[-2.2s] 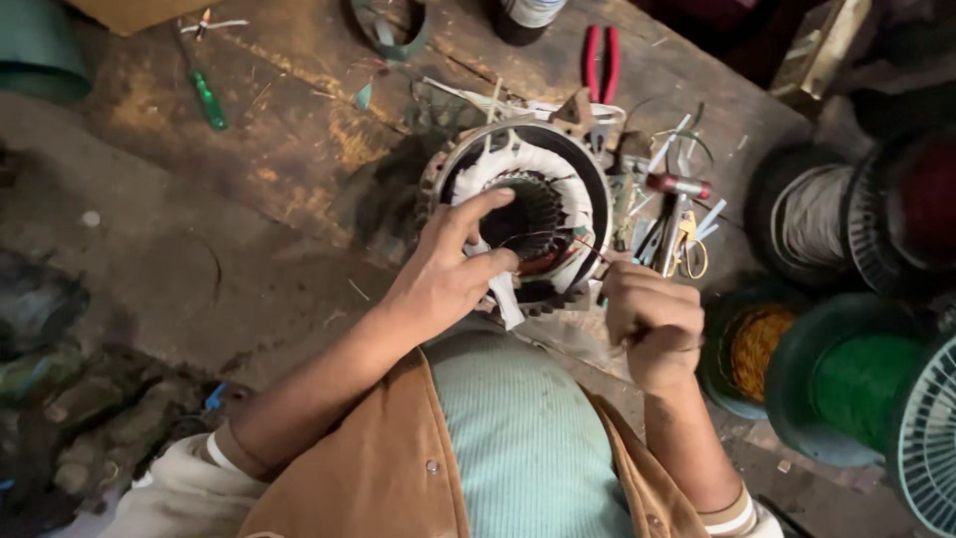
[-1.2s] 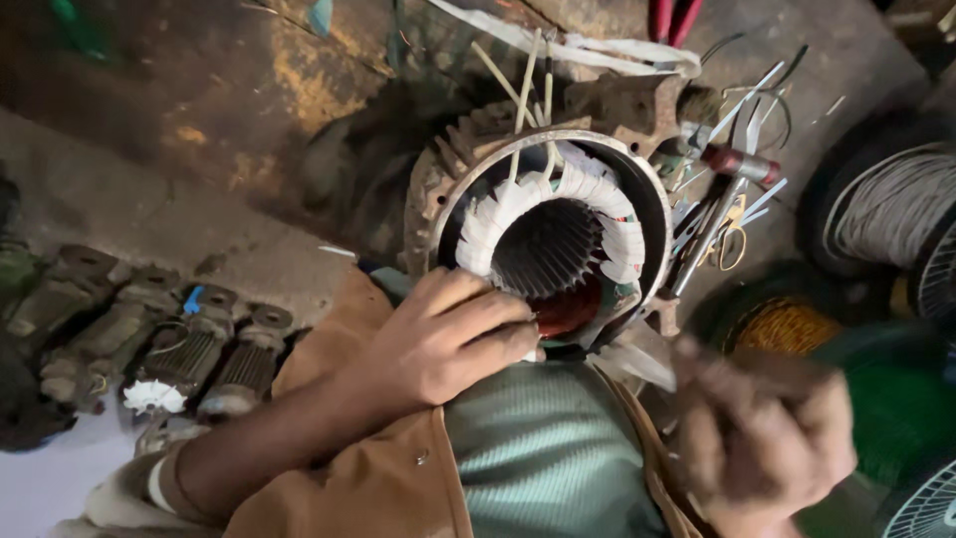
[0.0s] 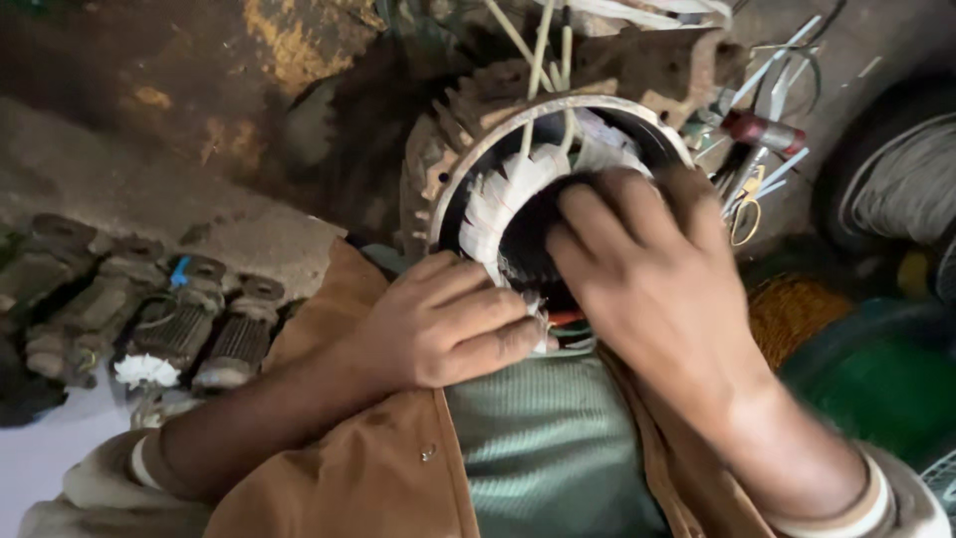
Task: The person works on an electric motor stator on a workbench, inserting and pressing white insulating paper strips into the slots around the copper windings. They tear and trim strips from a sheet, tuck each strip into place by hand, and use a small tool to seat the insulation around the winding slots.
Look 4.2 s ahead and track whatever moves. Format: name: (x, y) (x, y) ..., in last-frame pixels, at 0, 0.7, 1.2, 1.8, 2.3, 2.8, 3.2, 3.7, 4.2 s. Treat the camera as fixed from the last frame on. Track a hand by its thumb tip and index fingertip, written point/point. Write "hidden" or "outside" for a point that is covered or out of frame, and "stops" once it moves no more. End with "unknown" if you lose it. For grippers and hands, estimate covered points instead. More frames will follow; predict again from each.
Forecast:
long white insulating tape strip: (541, 332) (611, 379) (636, 326) (565, 396) (527, 450) (510, 400) outside (527, 521) (568, 537)
left hand: (524, 339)/(530, 328) (538, 345)/(551, 338) (548, 361)/(554, 333) (543, 359)/(533, 329) (548, 406)/(563, 386) (555, 415)/(569, 410) (568, 418)/(577, 400) (569, 395)/(580, 366) (564, 376)/(635, 360)
right hand: (589, 273)/(570, 236) (594, 416)/(617, 385) outside (603, 515)/(621, 486) outside (485, 439)/(497, 434) outside outside outside

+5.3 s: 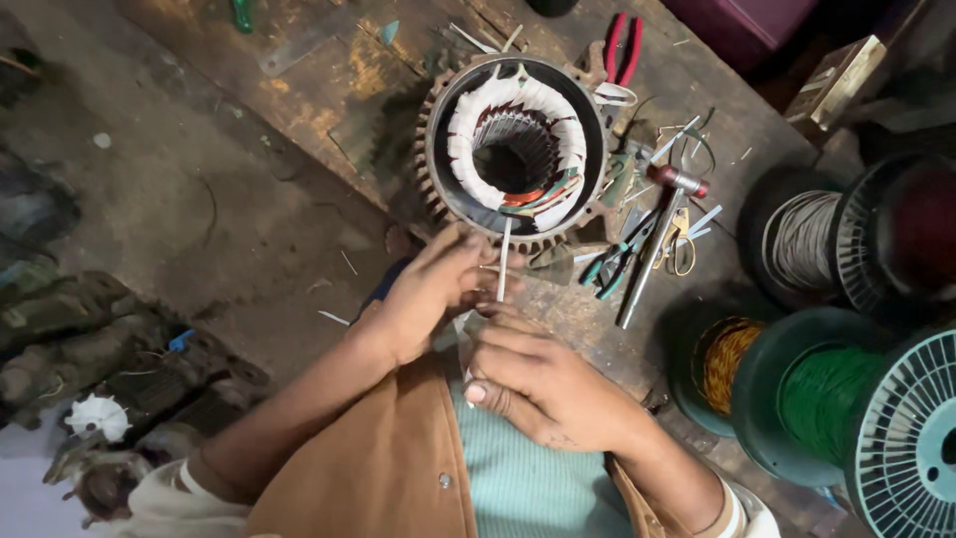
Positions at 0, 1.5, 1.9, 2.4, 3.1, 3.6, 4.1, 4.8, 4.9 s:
long white insulating tape strip: (503, 269) (542, 242) (531, 173) (568, 300) (664, 290) (595, 232) (548, 217) (631, 138) (602, 134)
left hand: (491, 259)/(491, 254) (479, 221)/(490, 199) (496, 193)/(492, 153) (496, 187)/(507, 182) (497, 182)/(511, 171) (495, 188)/(511, 170) (495, 187)/(511, 173) (496, 180)/(502, 166) (498, 171)/(495, 170)
right hand: (460, 394)/(477, 382) (542, 229)/(542, 213) (542, 188)/(539, 159) (622, 411)/(623, 403) (839, 330)/(850, 299) (690, 192)/(716, 145) (625, 255)/(618, 233) (733, 157)/(735, 126) (683, 152)/(680, 125)

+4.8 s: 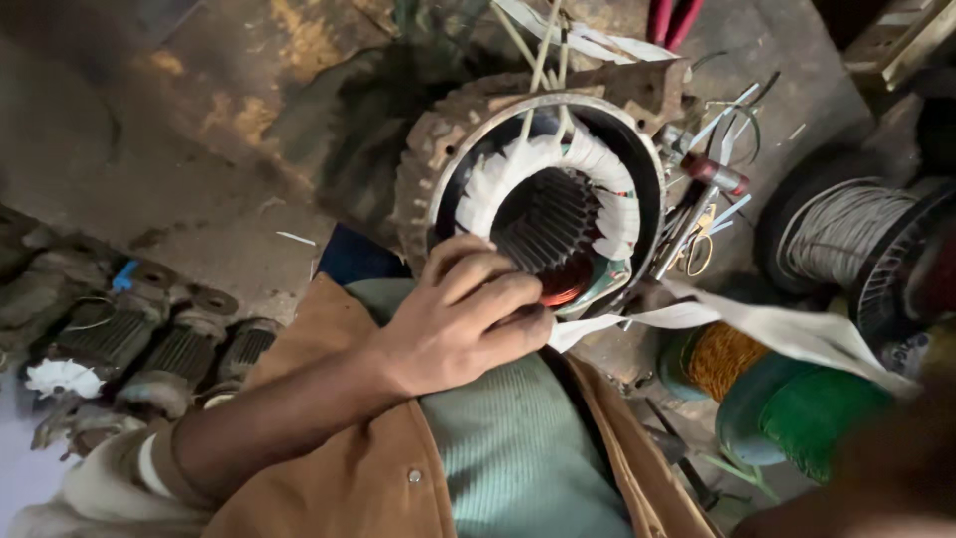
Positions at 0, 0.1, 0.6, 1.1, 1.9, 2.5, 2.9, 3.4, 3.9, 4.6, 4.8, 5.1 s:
long white insulating tape strip: (717, 311) (676, 283) (577, 304) (565, 310) (632, 293) (603, 432) (589, 509) (509, 524) (496, 514) (493, 348) (490, 338) (487, 333)
thin copper wire needle: hidden hidden (591, 249) hidden hidden hidden outside outside outside hidden hidden hidden
small red-headed mallet with metal handle: (699, 202) (699, 202) (699, 202) (699, 202) (699, 202) (699, 202) (699, 202) (699, 202) (699, 202) (764, 243) (572, 320) (586, 370)
left hand: (533, 327)/(544, 321) (536, 315)/(536, 328) (527, 307)/(512, 332) (529, 299)/(536, 303) (539, 317)/(549, 308) (552, 329)/(552, 317) (570, 379)/(583, 372) (567, 441)/(568, 444) (480, 409)/(494, 417) (453, 296)/(474, 323) (450, 292)/(472, 312) (451, 293)/(464, 310)
right hand: (834, 344)/(856, 332) (770, 308)/(780, 291) (645, 273)/(625, 246) (576, 251)/(549, 210) (560, 360)/(585, 344) (647, 471)/(645, 459) outside outside outside (740, 402)/(774, 366) (639, 431)/(628, 404) (644, 426)/(630, 400)

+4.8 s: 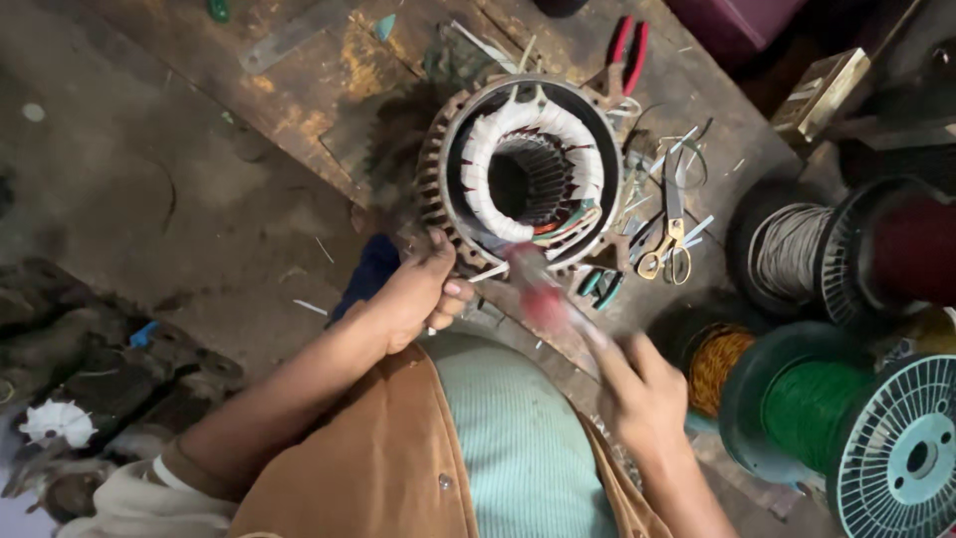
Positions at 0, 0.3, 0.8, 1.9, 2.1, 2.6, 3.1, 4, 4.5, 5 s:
electric motor stator: (523, 176) (523, 176) (523, 176) (523, 176) (523, 176) (523, 176) (525, 178) (494, 165) (477, 161) (481, 177)
long white insulating tape strip: (487, 273) (484, 273) (482, 278) (485, 293) (486, 293) (476, 274) (480, 263) (398, 200) (379, 200) (432, 282)
small red-headed mallet with metal handle: (565, 309) (583, 359) (675, 194) (588, 217) (582, 231) (701, 188) (648, 216) stops
left hand: (453, 225)/(472, 252) (454, 234)/(465, 255) (449, 239)/(466, 251) (450, 259)/(463, 262) (449, 262)/(461, 269) (441, 241)/(430, 236) (443, 220)/(420, 168) (391, 141)/(397, 73) (367, 148)/(354, 123) (380, 287)/(402, 270)
right hand: (627, 362)/(610, 320) (633, 363)/(613, 323) (672, 252)/(662, 217) (667, 255)/(634, 201) (672, 270)/(648, 219) (696, 264)/(702, 228) (648, 191)/(623, 164) (568, 245)/(558, 227) (459, 141)/(521, 76) (425, 328)/(409, 336)

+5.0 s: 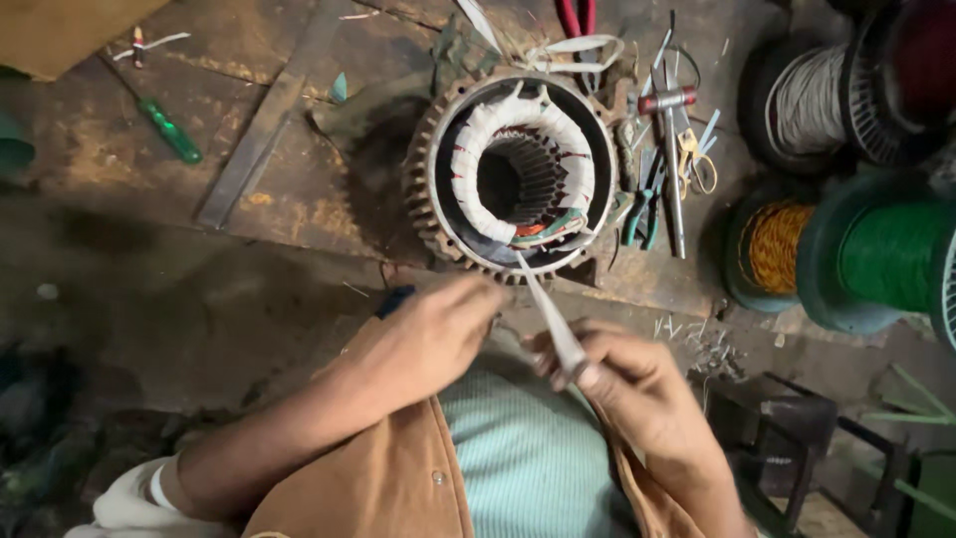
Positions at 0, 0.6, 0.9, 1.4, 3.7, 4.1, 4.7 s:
long white insulating tape strip: (553, 321) (556, 341) (550, 328) (553, 325) (641, 313) (682, 303) (612, 215)
left hand: (499, 339)/(509, 315) (533, 355)/(550, 339) (519, 321)/(531, 298) (513, 314)/(534, 291) unknown
right hand: (572, 366)/(556, 375) (546, 323)/(541, 290) (547, 307)/(550, 288) (544, 302)/(541, 274) (790, 353)/(802, 346) (784, 306)/(803, 301) (721, 220)/(738, 225)

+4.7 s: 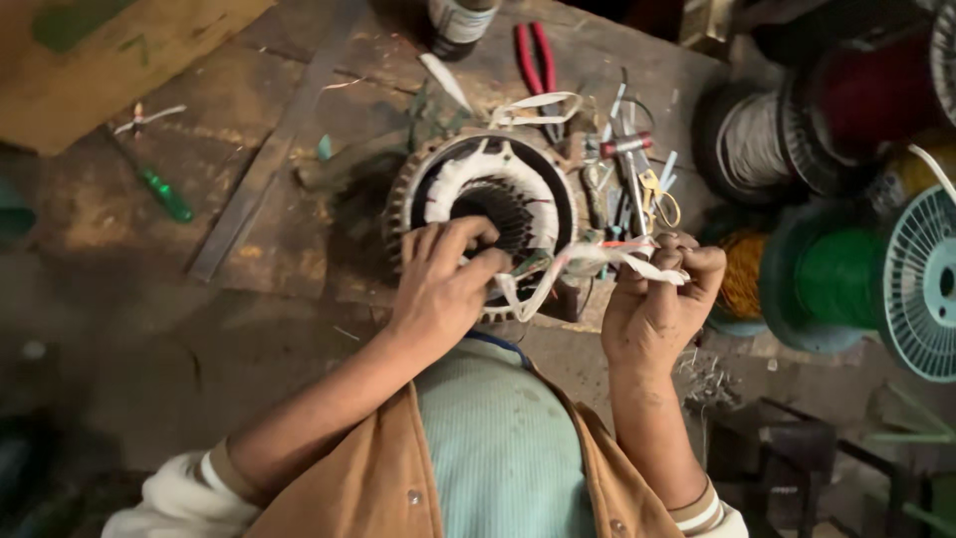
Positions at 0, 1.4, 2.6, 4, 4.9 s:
long white insulating tape strip: (575, 257) (639, 263) (553, 281) (518, 240) (519, 242)
thin copper wire needle: (624, 244) (769, 267) (613, 267) (535, 237) hidden
left hand: (479, 276)/(502, 261) (490, 277)/(498, 277) (493, 276)/(501, 261) (482, 245)/(476, 266) (489, 242)/(489, 241)
right hand: (671, 257)/(687, 261) (800, 286)/(791, 275) (608, 254)/(618, 214) (574, 246)/(554, 219) (559, 256)/(541, 232)

